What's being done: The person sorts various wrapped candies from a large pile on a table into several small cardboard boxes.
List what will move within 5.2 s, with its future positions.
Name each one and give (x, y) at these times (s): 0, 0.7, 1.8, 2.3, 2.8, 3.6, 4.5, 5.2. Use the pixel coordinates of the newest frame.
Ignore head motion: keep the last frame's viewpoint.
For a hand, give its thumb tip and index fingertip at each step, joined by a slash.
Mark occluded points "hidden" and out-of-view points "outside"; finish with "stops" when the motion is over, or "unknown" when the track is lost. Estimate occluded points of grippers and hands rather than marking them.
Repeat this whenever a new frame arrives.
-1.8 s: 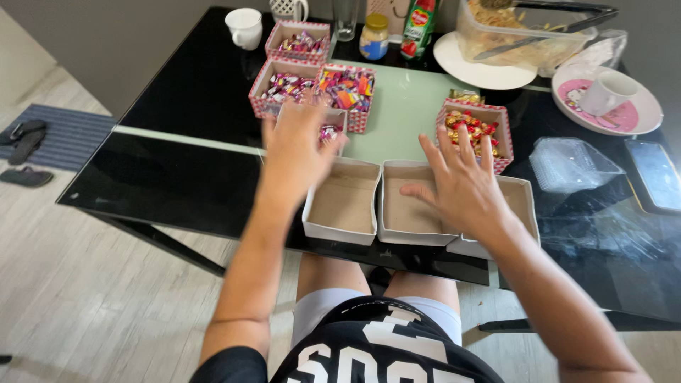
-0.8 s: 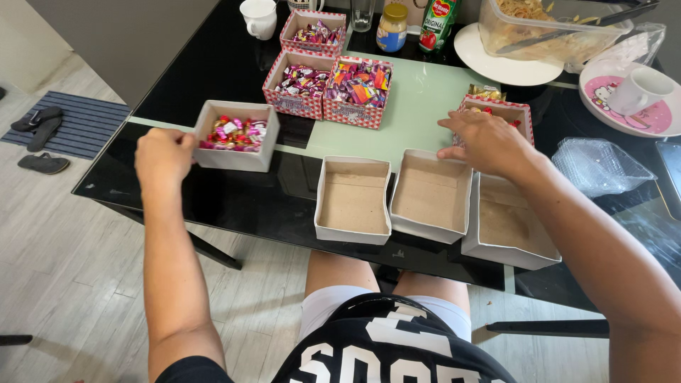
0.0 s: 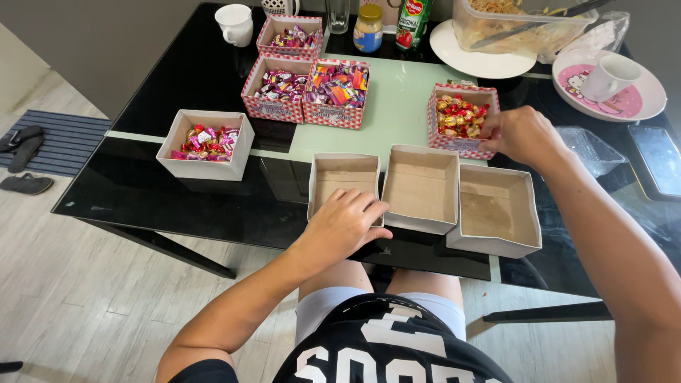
white cardboard box: (206, 145) (206, 145) (206, 145) (206, 145) (190, 147) (170, 136) stops
white cardboard box: (345, 186) (346, 180) (365, 160) (357, 171) (357, 171) (368, 153) (414, 116) (396, 97)
white cardboard box: (421, 188) (421, 188) (421, 188) (421, 188) (421, 188) (437, 164) (479, 121) (447, 109)
white cardboard box: (496, 210) (496, 210) (496, 210) (496, 210) (496, 210) (514, 165) (548, 121) (500, 115)
red checkered cardboard box: (463, 120) (428, 97) (435, 97) (442, 62) (275, 157) (251, 178) stops
left hand: (389, 236)/(385, 209) (393, 223)/(385, 208) (352, 188)/(344, 162) (262, 157)/(217, 133) (213, 162)/(146, 149) (399, 205)/(401, 159) (446, 143)/(447, 139) (423, 161)/(427, 119)
right hand: (483, 148)/(486, 135) (477, 258)/(478, 219) (456, 112)/(473, 110) (475, 76)/(477, 72) (314, 141)/(315, 139) (460, 213)/(458, 164) (501, 151)/(509, 146) (459, 59)/(466, 55)

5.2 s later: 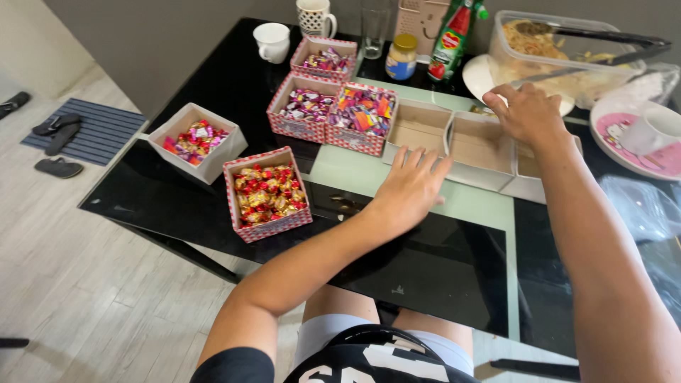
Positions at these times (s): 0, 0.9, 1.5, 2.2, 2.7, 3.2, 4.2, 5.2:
white cardboard box: (196, 143) (196, 143) (196, 143) (199, 140) (220, 124) (245, 110) (231, 206) (235, 191)
red checkered cardboard box: (267, 194) (265, 190) (251, 196) (133, 208) (169, 160) (178, 149) (191, 116) (245, 96)
gold candy packet: (481, 110) (426, 97) (281, 120) (294, 161) stops
left hand: (439, 198)/(448, 158) (234, 192)/(212, 178) (212, 189)/(209, 195) (79, 210)/(80, 201) (123, 151)/(128, 150) (140, 148)/(151, 144) (173, 93)/(151, 88) (244, 122)/(239, 88)
right hand: (487, 99)/(494, 95) (432, 103)/(437, 94) (289, 137)/(282, 104) (201, 179)/(202, 165) (239, 135)/(235, 147) (282, 127)/(273, 128) (259, 212)/(269, 205) (248, 210)/(263, 206)

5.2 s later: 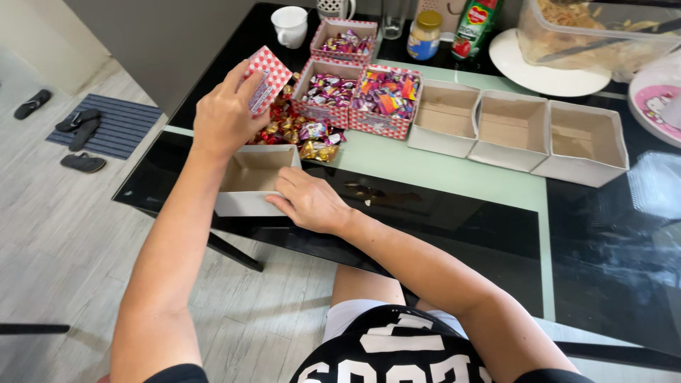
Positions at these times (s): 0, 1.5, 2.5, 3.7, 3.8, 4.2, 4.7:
white cardboard box: (255, 180) (479, 234) (583, 216) (592, 208) stops
red checkered cardboard box: (264, 80) (389, 165) (488, 194) (512, 190) stops
red checkered cardboard box: (384, 101) (384, 101) (384, 101) (384, 101) (382, 95) (384, 90) (375, 66)
bunch of purple candy packets: (386, 93) (386, 93) (386, 93) (386, 93) (386, 93) (383, 80) (371, 53)
left hand: (263, 108)/(257, 71) (354, 167)/(352, 151) (476, 238)/(472, 209) (322, 164)/(319, 143) (306, 168)/(305, 140) (285, 161)/(236, 127) (291, 173)/(241, 126)
right hand: (269, 200)/(284, 196) (470, 276)/(488, 284) (560, 255)/(572, 237) (364, 156)/(370, 115) (364, 146)/(370, 115) (382, 112)/(382, 102) (370, 99)/(370, 87)

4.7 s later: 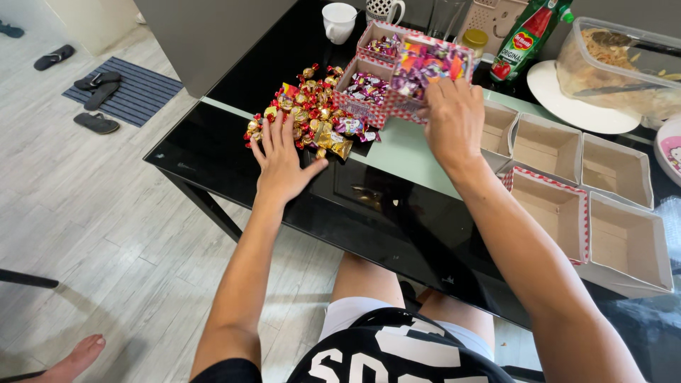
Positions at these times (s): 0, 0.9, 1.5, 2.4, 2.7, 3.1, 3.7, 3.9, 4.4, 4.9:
red checkered cardboard box: (430, 79) (241, 143) (261, 139) (312, 100) (323, 92) (325, 86) (430, 177) (458, 185) (471, 181) (471, 181)
bunch of purple candy packets: (432, 66) (246, 129) (254, 134) (263, 140) (273, 146) (285, 158) (285, 151) (282, 150) (291, 150) (282, 140)
left hand: (329, 169)/(289, 116) (196, 184)/(188, 173) (235, 164)/(213, 155) (253, 142)/(230, 138) (297, 147)/(238, 139) (340, 173)/(277, 142) (349, 199)/(302, 135) (332, 190)/(257, 144) (335, 178)/(266, 135) (302, 163)/(233, 140)
right hand: (423, 110)/(428, 98) (282, 160)/(288, 148) (298, 156)/(299, 160) (340, 138)/(337, 136) (345, 133)/(342, 126) (351, 129)/(347, 120) (452, 207)/(455, 203) (458, 219)/(450, 207) (356, 216)/(357, 191) (311, 205)/(305, 187)

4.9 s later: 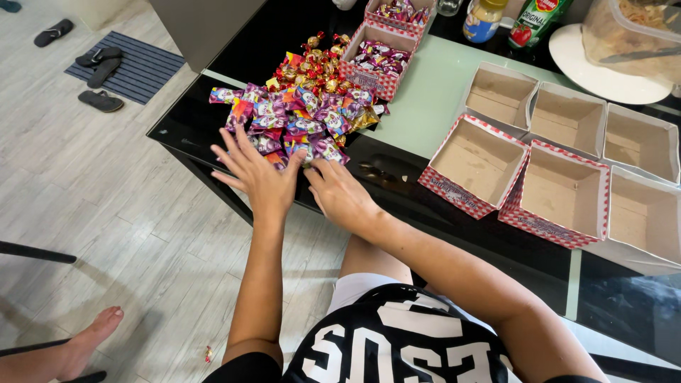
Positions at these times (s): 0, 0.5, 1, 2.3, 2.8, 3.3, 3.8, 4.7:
red checkered cardboard box: (378, 61) (378, 61) (390, 67) (312, 64) (317, 36) (356, 14) (466, 50) (419, 90)
bunch of purple candy packets: (282, 123) (286, 130) (291, 134) (290, 133) (294, 130) (290, 135) (289, 134) (264, 135)
left hand: (303, 148)/(232, 125) (317, 155)/(250, 116) (309, 146)/(243, 119) (401, 181)/(404, 173) (269, 125)/(229, 111) (249, 136)/(256, 135) (253, 133)/(255, 129) (339, 139)/(325, 115)
right hand: (313, 191)/(307, 173) (362, 108)/(360, 95) (404, 93)/(406, 83) (336, 88)/(344, 85) (349, 63)/(336, 68) (397, 46)/(384, 41) (481, 68)/(478, 66) (433, 122)/(437, 113)

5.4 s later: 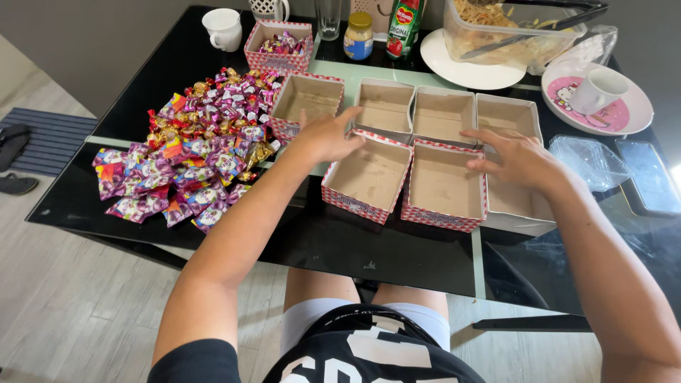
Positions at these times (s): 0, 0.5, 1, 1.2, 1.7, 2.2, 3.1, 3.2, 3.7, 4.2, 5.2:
white cardboard box: (518, 204) (518, 204) (518, 204) (518, 204) (518, 204) (518, 204) (518, 204) (518, 204) (518, 204) (508, 203) (516, 178)
red checkered cardboard box: (445, 184) (453, 176) (454, 168) (455, 162) (451, 161) (450, 173) stops
red checkered cardboard box: (367, 174) (378, 170) (381, 161) stops
red checkered cardboard box: (280, 48) (280, 48) (280, 48) (279, 39) (287, 44) (249, 61) (194, 64) (196, 66) (257, 167) (304, 169) (309, 161)
left hand: (362, 138)/(358, 106) (374, 142)/(361, 132) (368, 96)/(356, 87) (297, 53)/(300, 51) (272, 46)/(273, 48) (229, 59)/(222, 67) (180, 96)/(187, 93) (176, 96)/(185, 94) (215, 170)/(217, 162) (288, 203)/(271, 176) (311, 197)/(312, 173)
right hand: (471, 164)/(466, 130) (471, 146)/(472, 138) (472, 138)/(477, 119) (476, 133)/(482, 108) (457, 145)/(458, 124) (377, 202)/(369, 190) (245, 206)/(248, 174) (241, 209)/(244, 175) (373, 191)/(380, 158) (491, 205)/(521, 176) (476, 211)/(482, 187)

